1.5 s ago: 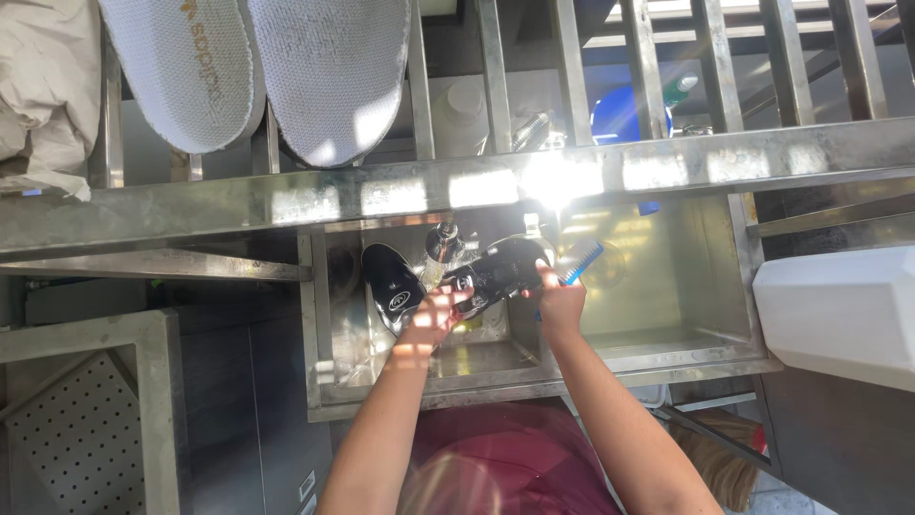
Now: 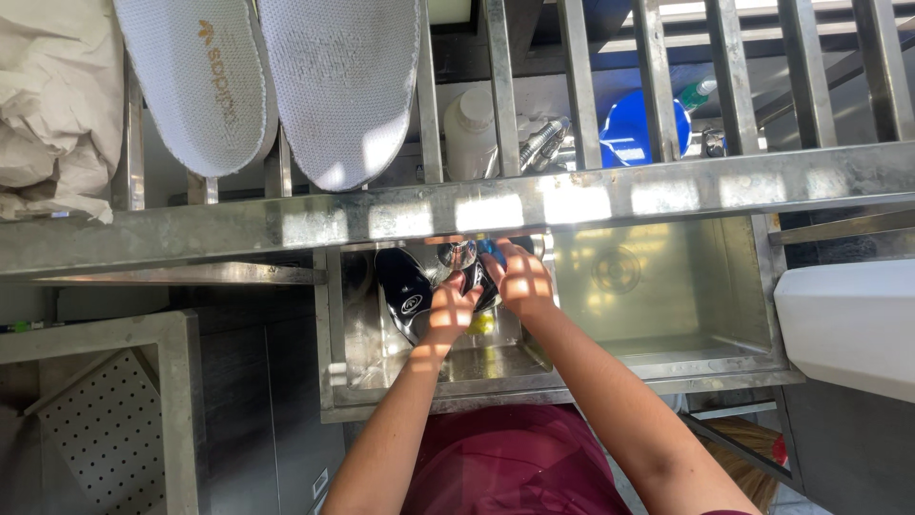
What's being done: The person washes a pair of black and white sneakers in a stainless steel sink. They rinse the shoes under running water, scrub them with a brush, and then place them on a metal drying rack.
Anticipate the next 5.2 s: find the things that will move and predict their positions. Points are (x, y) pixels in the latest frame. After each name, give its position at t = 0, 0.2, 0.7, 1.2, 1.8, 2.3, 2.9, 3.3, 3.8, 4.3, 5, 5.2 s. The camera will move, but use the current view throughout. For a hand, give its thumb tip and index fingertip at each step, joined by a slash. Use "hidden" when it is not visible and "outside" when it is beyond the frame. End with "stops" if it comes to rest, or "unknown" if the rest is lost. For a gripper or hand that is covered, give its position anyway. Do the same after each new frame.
black sneaker with white stripes: (483, 275) (495, 266) (497, 263) (478, 265) (494, 303) (475, 295) (485, 301) (481, 301) (468, 299) (507, 282) (480, 292) (471, 290)
blue scrub brush: (490, 250) (471, 285) (480, 278) (512, 338) hidden hidden hidden hidden hidden hidden hidden hidden
left hand: (474, 292)/(470, 282) (476, 289)/(471, 280) (472, 287)/(470, 256) (496, 282)/(491, 277) (484, 283)/(481, 273) (444, 263)/(444, 249) (479, 262)/(485, 252) (462, 257)/(469, 253) (419, 262)/(434, 260) (516, 316)/(458, 278) (496, 330)/(438, 298) (476, 328)/(443, 300)
right hand: (486, 255)/(497, 235) (470, 288)/(477, 266) (471, 288)/(468, 269) (531, 354)/(531, 338) (504, 281)/(515, 260) (498, 275)/(500, 258) (507, 268)/(495, 269) (496, 266)/(498, 254) (481, 272)/(495, 246) (526, 271)/(544, 256) (587, 164)/(569, 161) (574, 171)/(562, 161)

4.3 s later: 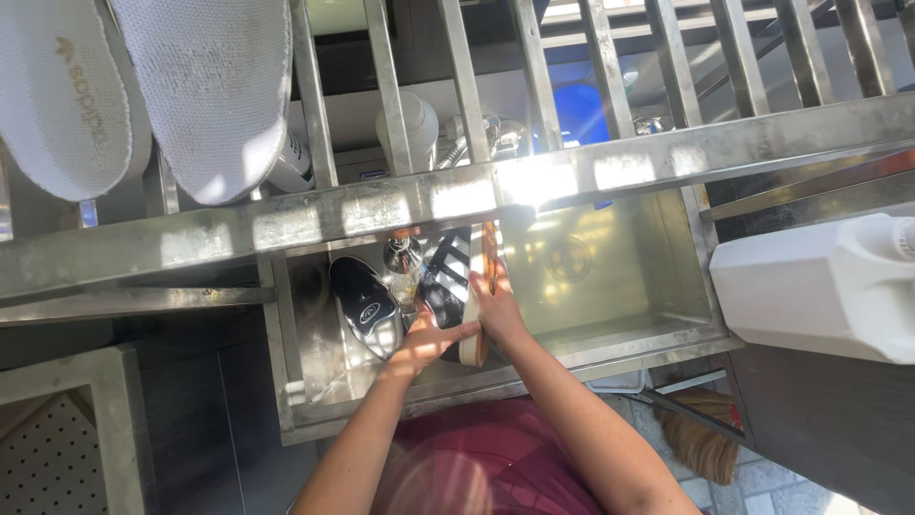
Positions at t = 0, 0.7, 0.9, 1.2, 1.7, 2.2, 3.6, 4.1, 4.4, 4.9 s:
black sneaker with white stripes: (457, 290) (434, 303) (426, 302) (440, 303) (437, 304) (540, 362) outside outside outside outside
black sneaker with white stripes: (366, 305) (366, 305) (366, 305) (366, 305) (384, 323) (573, 393) outside outside outside outside
left hand: (468, 323)/(410, 292) (453, 340)/(391, 313) (434, 339)/(398, 316) (425, 349)/(402, 340) (431, 321)/(413, 321) (535, 378)/(516, 385) outside outside outside outside
right hand: (472, 278)/(491, 261) (523, 168)/(507, 167) (511, 176)/(500, 167) (513, 263)/(507, 261) (605, 339)/(595, 328) (698, 325)/(688, 314) outside/(910, 307) outside outside outside

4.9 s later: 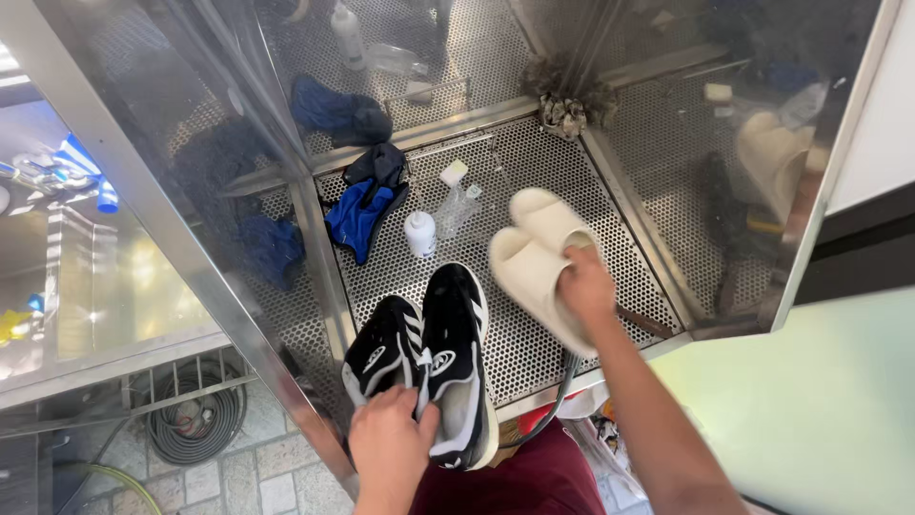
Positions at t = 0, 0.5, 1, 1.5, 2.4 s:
black sneaker with white stripes: (456, 365) (461, 359) (446, 362) (426, 379) (479, 329)
black sneaker with white stripes: (383, 365) (396, 350) (374, 353) stops
pair of beige slides: (550, 265) (621, 246) (622, 301) stops
black spray gun with yellow trigger: (579, 274) (579, 274) (579, 274) (602, 366) outside
left hand: (432, 405)/(416, 404) (437, 401)/(426, 391) (413, 391)/(407, 381) (439, 442)/(428, 433) (479, 360)/(480, 364)
right hand: (571, 271)/(565, 253) (636, 250)/(640, 241) (633, 353)/(647, 346) (546, 414)/(571, 408) outside

